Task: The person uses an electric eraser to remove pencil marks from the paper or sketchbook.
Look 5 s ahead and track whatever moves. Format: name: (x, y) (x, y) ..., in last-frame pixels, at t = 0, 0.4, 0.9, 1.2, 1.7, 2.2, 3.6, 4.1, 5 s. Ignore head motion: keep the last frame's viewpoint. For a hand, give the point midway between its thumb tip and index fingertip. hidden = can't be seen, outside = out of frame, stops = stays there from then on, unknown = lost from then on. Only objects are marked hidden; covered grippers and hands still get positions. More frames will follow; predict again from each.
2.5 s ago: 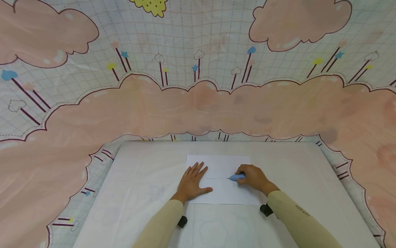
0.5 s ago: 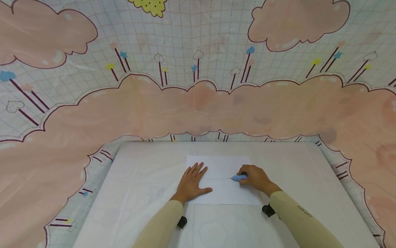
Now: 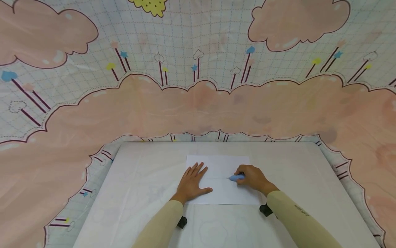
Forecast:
light blue electric eraser: (237, 177) (234, 177) (232, 178) (231, 177) (230, 176) (228, 177) (226, 176) (230, 177) (226, 177)
right hand: (231, 178) (229, 178) (226, 179) (226, 179) (225, 178) (223, 178) (221, 177) (224, 177) (221, 178)

